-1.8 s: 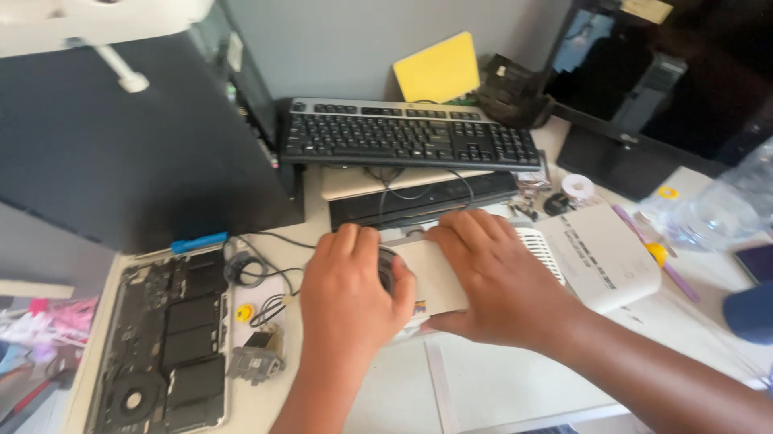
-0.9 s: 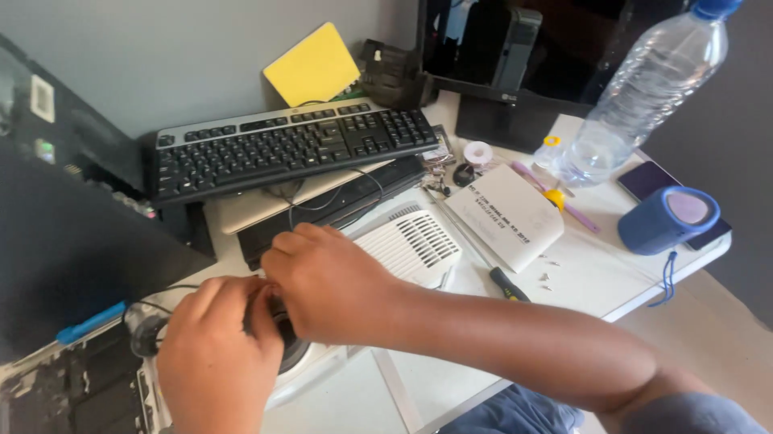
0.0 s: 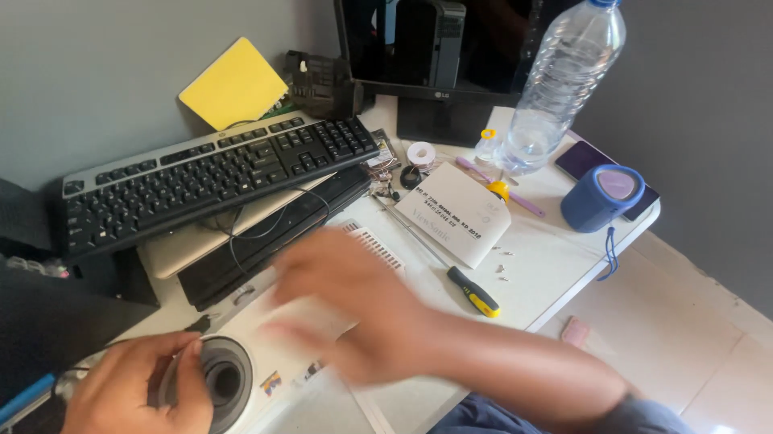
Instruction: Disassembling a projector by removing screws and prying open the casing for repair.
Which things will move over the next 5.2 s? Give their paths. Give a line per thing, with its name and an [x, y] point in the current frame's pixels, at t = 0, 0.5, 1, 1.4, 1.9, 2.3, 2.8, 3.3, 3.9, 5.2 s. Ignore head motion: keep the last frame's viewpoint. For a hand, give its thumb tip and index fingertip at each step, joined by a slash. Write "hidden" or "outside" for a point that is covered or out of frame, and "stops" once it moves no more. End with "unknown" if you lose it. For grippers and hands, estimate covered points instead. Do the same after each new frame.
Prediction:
white ViewSonic projector: [284, 338] [294, 329] [291, 330] [289, 334] [289, 333] [274, 336] [261, 346] [261, 352] [256, 353] [262, 349]
white lamp cover panel with black writing: [454, 215] [453, 211] [452, 198] [431, 143] [409, 184] stops
small orange and black screwdriver: hidden hidden hidden [465, 226] [465, 226] [452, 220] [447, 195] [220, 289] [204, 284] [216, 277]
left hand: [186, 345]/[193, 337] [192, 333]/[199, 326] [187, 333]/[198, 327] [189, 341]/[199, 328] [193, 335]/[200, 325] [186, 345]/[196, 337] [183, 363]/[184, 349] [180, 360]/[177, 363] [175, 350]/[181, 359] [187, 356]/[191, 358]
right hand: [284, 328]/[273, 311] [495, 218]/[525, 217] [499, 204]/[496, 201] [471, 145]/[470, 145] [462, 165]/[480, 139] [450, 225]/[457, 220] [456, 204]/[454, 195] [232, 298]/[212, 313] [218, 301]/[219, 317] [242, 310]/[239, 290]

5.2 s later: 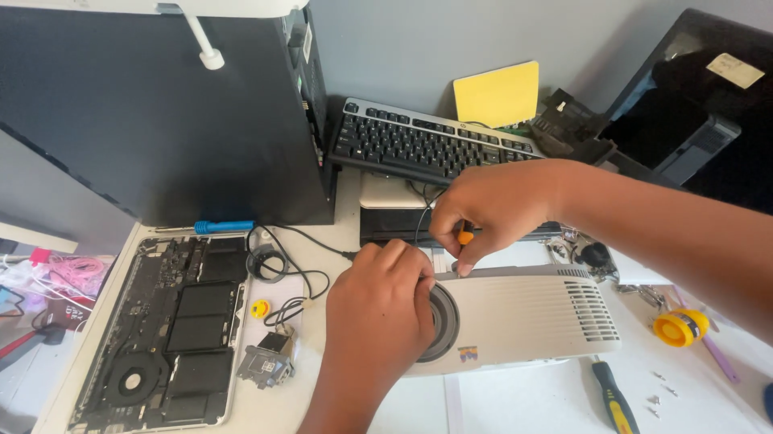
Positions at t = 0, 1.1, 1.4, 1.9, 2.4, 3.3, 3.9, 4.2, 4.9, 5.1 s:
left hand: [417, 282]/[422, 286] [436, 287]/[433, 289] [504, 360]/[441, 289] [486, 371]/[449, 288] [488, 367]/[451, 283] [493, 366]/[449, 273] stops
right hand: [463, 275]/[471, 258] [460, 272]/[467, 256] [468, 283]/[473, 263] [468, 278]/[475, 266] [469, 277]/[472, 266] [469, 278]/[482, 262] [476, 269]/[490, 260] [475, 273]/[487, 267] [464, 270]/[496, 263] [471, 280]/[479, 265]

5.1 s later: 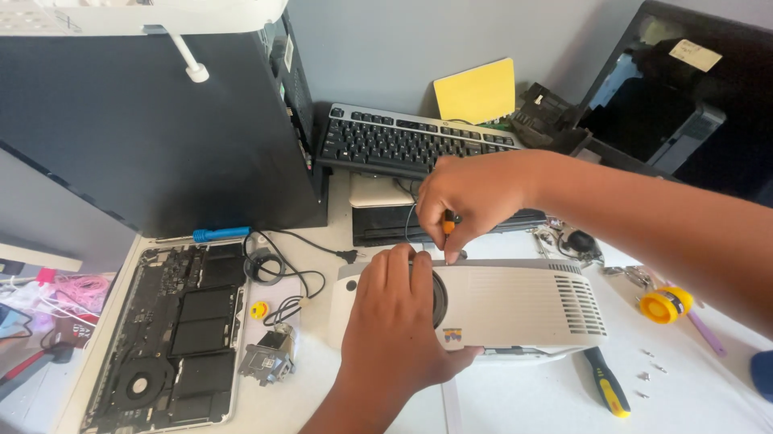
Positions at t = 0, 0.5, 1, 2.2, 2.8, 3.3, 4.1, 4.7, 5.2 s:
small orange and black screwdriver: [448, 224] [448, 228] [448, 229] [453, 224] [453, 231] [487, 231] [542, 229] [534, 228] [532, 235]
left hand: [477, 348]/[427, 264] [473, 346]/[427, 261] [474, 343]/[429, 264] [474, 345]/[425, 260] [468, 335]/[427, 265] [476, 349]/[426, 258] [558, 352]/[518, 263] [556, 356]/[514, 274] [556, 356]/[513, 278]
right hand: [449, 265]/[455, 251] [449, 264]/[452, 256] [450, 265]/[461, 255] [459, 258]/[462, 251] [464, 257]/[473, 246] [461, 234]/[475, 260] [530, 265]/[539, 254] [533, 263]/[539, 252] [536, 270]/[547, 255]

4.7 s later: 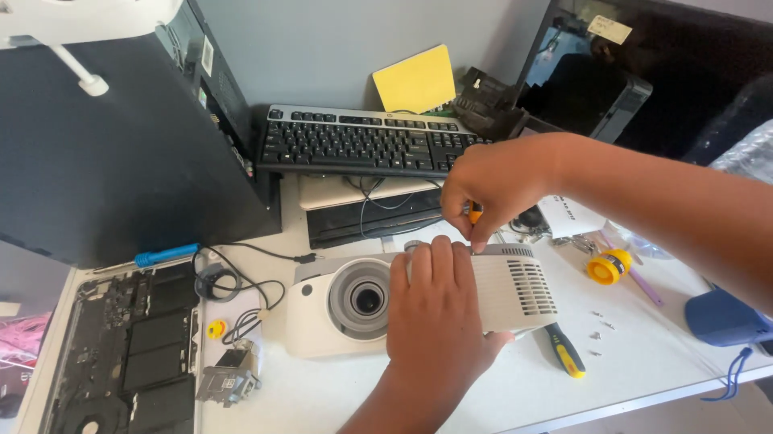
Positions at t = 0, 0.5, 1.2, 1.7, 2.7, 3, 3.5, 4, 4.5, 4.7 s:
small orange and black screwdriver: [475, 216] [474, 222] [537, 208] [521, 222] [549, 205] [559, 200] [532, 226] [548, 224] [567, 208] [576, 200]
left hand: [510, 338]/[459, 264] [509, 338]/[459, 268] [509, 339]/[464, 270] [510, 338]/[479, 254] [538, 341]/[500, 274] [537, 339]/[501, 277] [540, 345]/[502, 263] [543, 343]/[502, 263] [543, 334]/[501, 254] [539, 331]/[500, 255]
right hand: [477, 250]/[482, 239] [481, 256]/[489, 240] [503, 236]/[508, 265] [506, 259]/[513, 249] [519, 229]/[535, 255] [543, 232]/[539, 268] [516, 255]/[527, 251] [532, 258]/[537, 248] [528, 254]/[549, 251] [546, 232]/[551, 256]

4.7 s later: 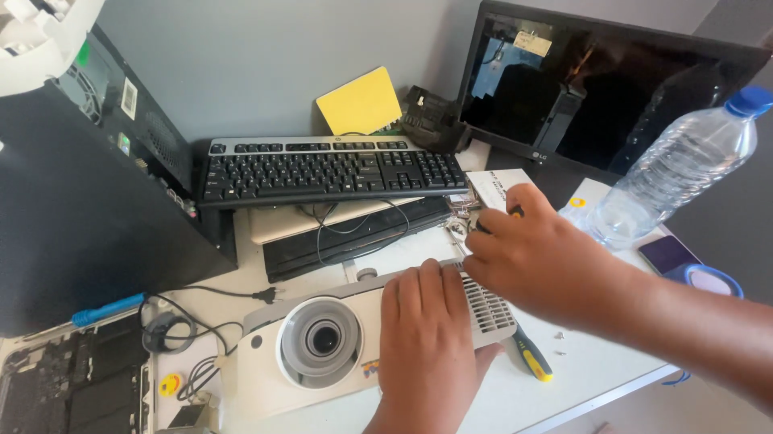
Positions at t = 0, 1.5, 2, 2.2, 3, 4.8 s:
white ViewSonic projector: [374, 338] [386, 344] [383, 333] [376, 335] [388, 342] [391, 295]
small orange and black screwdriver: [516, 213] [255, 284] [239, 314] [231, 318] hidden [193, 360]
left hand: [498, 347]/[448, 277] [437, 399]/[361, 307] [387, 334]/[346, 300] [354, 321]/[342, 310] [412, 377]/[335, 293] outside/[382, 375]
right hand: [491, 247]/[500, 271] [262, 316]/[275, 306] [250, 343]/[261, 332] [255, 337]/[258, 335] [236, 323]/[248, 339] [275, 367]/[251, 343]

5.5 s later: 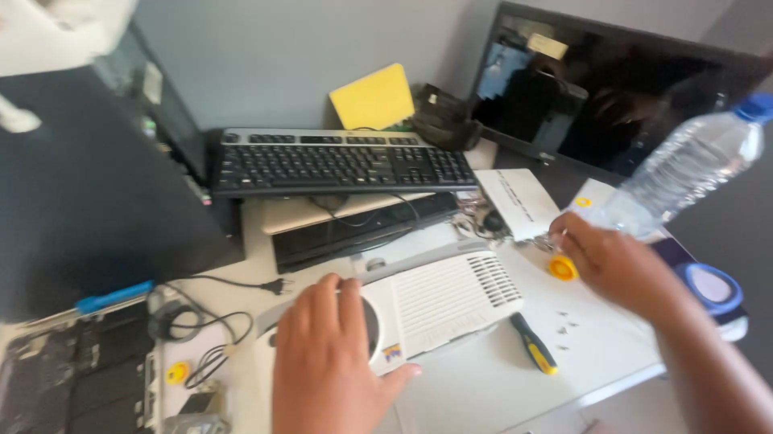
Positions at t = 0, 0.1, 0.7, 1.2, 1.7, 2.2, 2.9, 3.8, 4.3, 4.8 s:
white ViewSonic projector: [393, 316] [402, 313] [407, 316] [400, 320] [406, 322] [405, 318] [405, 317] [409, 315] [405, 320] [403, 338]
left hand: [418, 374]/[355, 288] [423, 374]/[355, 273] [384, 404]/[290, 308] [334, 308]/[330, 288] [313, 319]/[320, 319] [321, 305]/[329, 304] [242, 326]/[264, 330] [267, 312]/[277, 293] [281, 413]/[279, 337] [267, 390]/[282, 338]
right hand: [560, 242]/[554, 244] [554, 269]/[557, 276] [520, 292]/[525, 282] [405, 298]/[400, 273] [365, 286]/[368, 287] [352, 282]/[366, 296] [500, 251]/[505, 258] [482, 260]/[523, 264] [559, 300]/[520, 271] [509, 321]/[496, 250]

